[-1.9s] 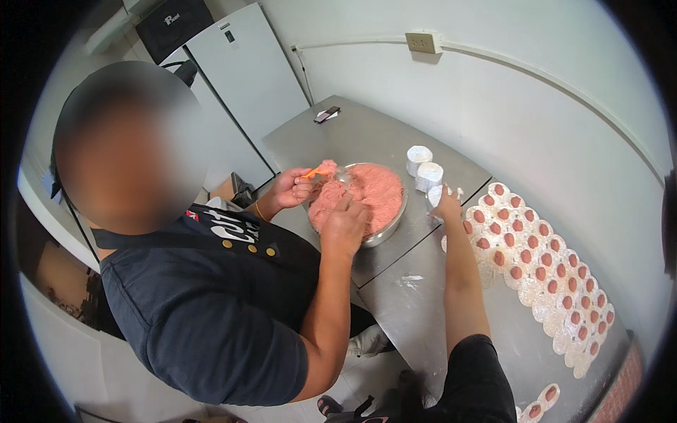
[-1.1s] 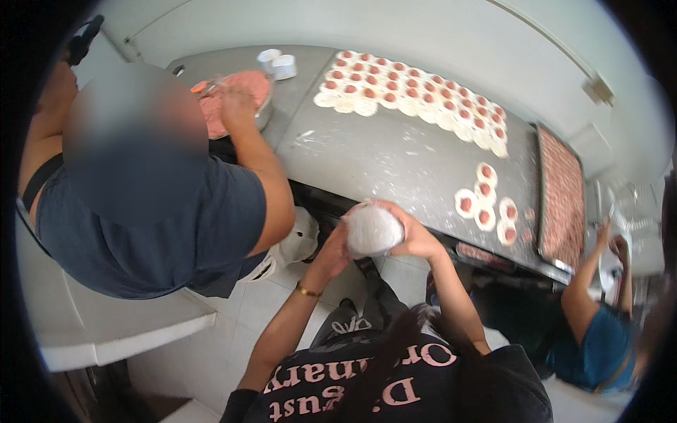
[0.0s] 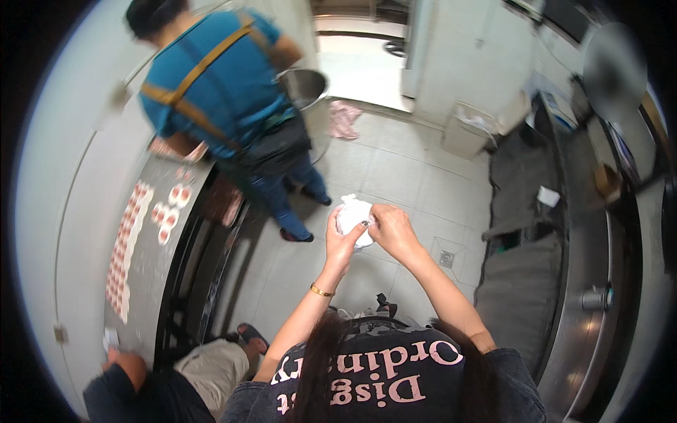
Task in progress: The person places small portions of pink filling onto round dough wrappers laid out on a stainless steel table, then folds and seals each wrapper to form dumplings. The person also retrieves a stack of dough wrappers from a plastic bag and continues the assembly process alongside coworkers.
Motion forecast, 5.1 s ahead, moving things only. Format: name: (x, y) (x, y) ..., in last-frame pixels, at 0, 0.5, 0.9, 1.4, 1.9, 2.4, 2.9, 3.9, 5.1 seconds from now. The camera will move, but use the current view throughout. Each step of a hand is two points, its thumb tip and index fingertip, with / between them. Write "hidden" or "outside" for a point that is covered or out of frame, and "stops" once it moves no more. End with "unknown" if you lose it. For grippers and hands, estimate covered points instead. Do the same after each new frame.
stack of round dough wrappers: (354, 221) (473, 208) (478, 132) (494, 102) (488, 84) (471, 60) (488, 63) (484, 57) (476, 52)
clear plastic bag: (354, 219) (473, 206) (484, 133) (494, 102) (492, 85) (491, 72) hidden hidden hidden
white wrapping sheet: (354, 221) (479, 204) (481, 128) (495, 100) (492, 78) (475, 53) (490, 59) (489, 54) (486, 54)
left hand: (364, 224)/(348, 208) (464, 201)/(463, 195) (464, 119)/(474, 126) (482, 91)/(491, 98) (482, 74)/(481, 78) (462, 55)/(467, 57) (487, 59)/(484, 56) (487, 55)/(477, 58) (472, 46)/(469, 47)
right hand: (375, 223)/(376, 217) (494, 194)/(495, 186) (504, 149)/(503, 136) (503, 101)/(498, 97) (498, 82)/(496, 81) (499, 71)/(495, 71) (490, 65)/(487, 63) (494, 55)/(488, 57) (488, 59)/(490, 60)

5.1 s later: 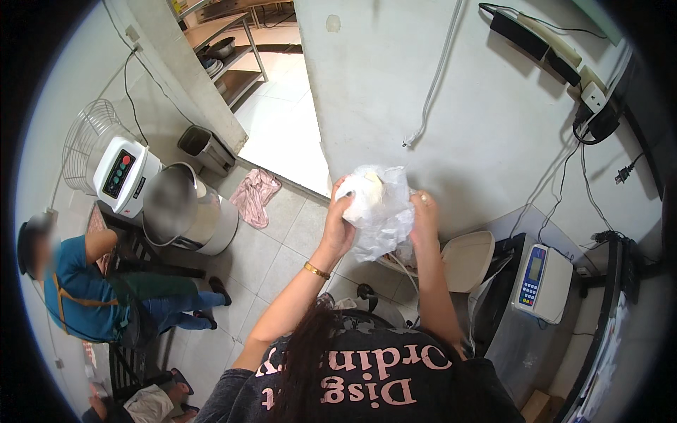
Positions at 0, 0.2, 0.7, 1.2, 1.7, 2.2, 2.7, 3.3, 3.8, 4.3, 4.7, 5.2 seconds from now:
stack of round dough wrappers: (362, 198) (364, 195) (382, 196) (355, 194) (353, 190) (357, 194) (374, 206) (331, 236) (250, 298) (175, 364) (152, 392) (146, 404)
white wrapping sheet: (381, 211) (377, 208) (396, 194) (380, 192) (375, 201) (392, 187) (436, 186) (406, 230) (375, 248) hidden hidden hidden
round dough wrapper: hidden hidden hidden hidden hidden hidden hidden hidden hidden hidden (141, 391) (120, 376)
left hand: (346, 190)/(354, 177) (343, 183)/(364, 177) (382, 198)/(363, 177) (327, 178)/(356, 173) (360, 194)/(345, 177) (339, 182)/(355, 178) (356, 190)/(380, 188) (305, 227)/(330, 220) (226, 305)/(239, 285) (172, 375)/(173, 358) (151, 400)/(148, 387) (146, 412)/(143, 401)
right hand: (409, 195)/(412, 199) (395, 195)/(396, 190) (397, 191)/(397, 181) (396, 183)/(389, 172) (378, 204)/(380, 187) (403, 182)/(390, 167) (458, 168)/(449, 154) (410, 207)/(411, 195) (301, 260)/(298, 262) (162, 356)/(160, 358) (144, 388)/(143, 387) (120, 373)/(115, 370)

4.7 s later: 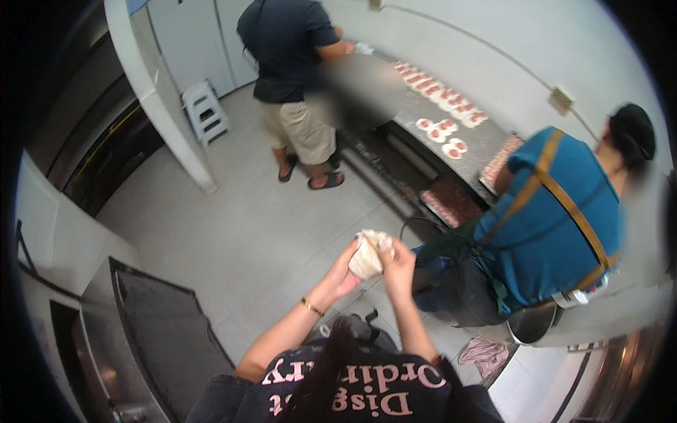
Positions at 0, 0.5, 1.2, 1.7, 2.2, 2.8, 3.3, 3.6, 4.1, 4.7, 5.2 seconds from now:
stack of round dough wrappers: (368, 257) (327, 166) (357, 109) (372, 103) (383, 108) (346, 120) (347, 130) (351, 127) (343, 122) (350, 109) (370, 100)
round dough wrapper: (379, 243) (378, 143) (401, 101) (401, 104) (400, 95) (400, 95) (404, 98) (406, 100) (412, 93) stops
left hand: (352, 239)/(374, 241) (315, 159)/(331, 160) (347, 102)/(353, 104) (366, 99)/(369, 102) (378, 97)/(382, 107) (340, 116)/(342, 118) (341, 124)/(343, 126) (344, 124)/(346, 125) (337, 120)/(337, 119) (341, 103)/(347, 109) (359, 98)/(366, 101)
right hand: (380, 247)/(379, 239) (383, 144)/(386, 132) (398, 113)/(398, 107) (394, 111)/(395, 110) (405, 100)/(404, 99) (404, 97)/(407, 92) (403, 109)/(409, 105) (410, 109)/(414, 108) (409, 104)/(410, 100) (401, 94)/(404, 90) (369, 102)/(369, 100)

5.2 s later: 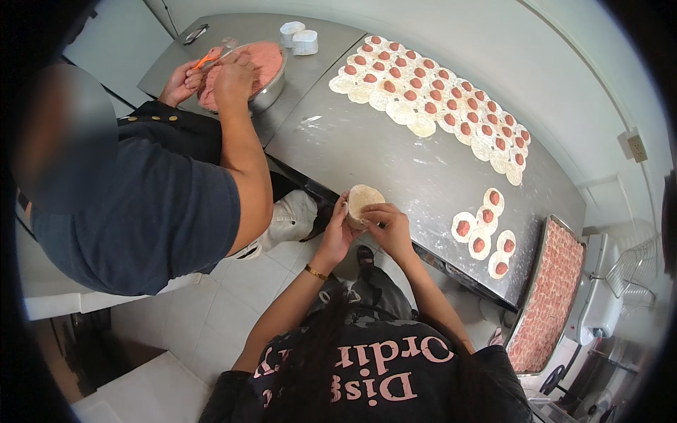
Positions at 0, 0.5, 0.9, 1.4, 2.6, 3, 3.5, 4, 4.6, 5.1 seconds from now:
stack of round dough wrappers: (365, 206) (369, 206) (355, 212) (344, 220) (364, 226) (370, 231) (376, 237) (357, 234) (354, 233) (363, 234)
round dough wrapper: hidden (372, 199) (430, 158) (441, 138) stops
round dough wrapper: hidden hidden hidden hidden hidden (380, 226) (426, 223) (458, 153) stops
left hand: (342, 204)/(352, 193) (353, 205)/(355, 193) (348, 217)/(347, 199) (325, 220)/(339, 215) (346, 215)/(370, 214) (364, 223)/(380, 221) (365, 226)/(383, 225) (343, 226)/(362, 223) (339, 225)/(358, 222) (350, 222)/(369, 224)
right hand: (367, 224)/(366, 215) (375, 215)/(374, 210) (448, 157)/(438, 150) (436, 153)/(438, 143) (371, 244)/(370, 229) (381, 244)/(380, 236) (442, 224)/(435, 216) (461, 167)/(468, 154) (485, 187)/(489, 177) (507, 219)/(509, 210)

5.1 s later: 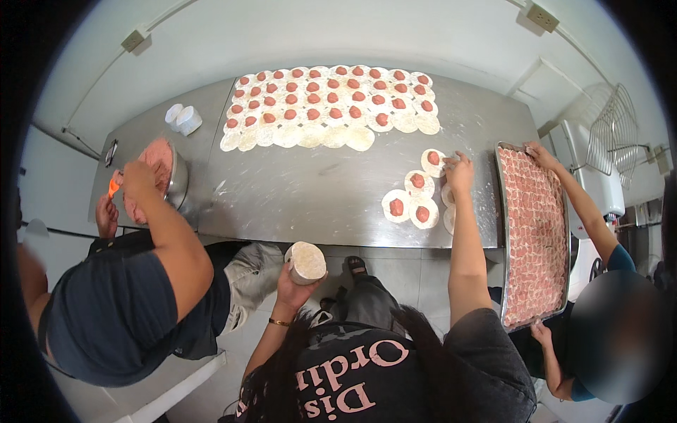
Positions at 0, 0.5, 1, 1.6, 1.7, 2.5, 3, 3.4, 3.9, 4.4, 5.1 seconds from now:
stack of round dough wrappers: (306, 262) (317, 247) (309, 237) (305, 245) (305, 245) (304, 249) (297, 260) (302, 267) (309, 275) (304, 257) (306, 253)
dough wrapper with pink filling: (434, 161) (449, 165) stops
round dough wrapper: hidden hidden (308, 232) (390, 140) (390, 140) (386, 139) stops
round dough wrapper: hidden hidden hidden hidden hidden hidden hidden hidden (306, 274) (305, 253) (388, 167)
left hand: (288, 259)/(308, 251) (300, 243)/(321, 234) (302, 236)/(317, 228) (293, 243)/(307, 232) (294, 243)/(308, 233) (292, 247)/(307, 238) (283, 258)/(301, 247) (289, 274)/(305, 262) (295, 271)/(313, 262) (294, 255)/(312, 244) (289, 250)/(309, 239)
right hand: (450, 169)/(447, 160) (412, 174)/(413, 164) (326, 241)/(321, 237) (408, 144)/(413, 135) (401, 150)/(402, 138) (386, 147)/(387, 141) (386, 148)/(389, 142) (308, 271)/(307, 263) (312, 277)/(310, 273) (309, 269)/(312, 259) (398, 172)/(405, 156)

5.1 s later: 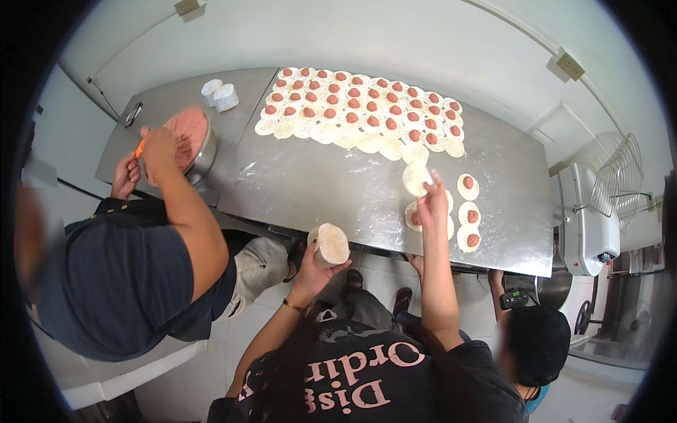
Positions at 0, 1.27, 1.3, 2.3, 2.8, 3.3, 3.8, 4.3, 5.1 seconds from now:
stack of round dough wrappers: (329, 245) (324, 241) (324, 239) (334, 226) (324, 236) (328, 238) (315, 237) (306, 254) (293, 279)
round dough wrapper: (417, 179) (437, 161) stops
round dough wrapper: hidden hidden hidden (360, 214) (457, 163) stops
round dough wrapper: hidden hidden hidden hidden hidden hidden (320, 231) (302, 195) (279, 148)
left hand: (314, 240)/(333, 233) (312, 238)/(327, 231) (313, 237)/(328, 230) (323, 222)/(341, 216) (311, 231)/(328, 226) (316, 235)/(330, 228) (311, 237)/(324, 231) (303, 260)/(325, 254) (282, 279)/(297, 269)
right hand: (425, 184)/(432, 171) (387, 188)/(393, 176) (366, 205)/(369, 192) (376, 203)/(368, 202) (467, 168)/(469, 162) (449, 165)/(452, 157) (326, 242)/(326, 238) (359, 227)/(347, 226) (286, 150)/(282, 141)

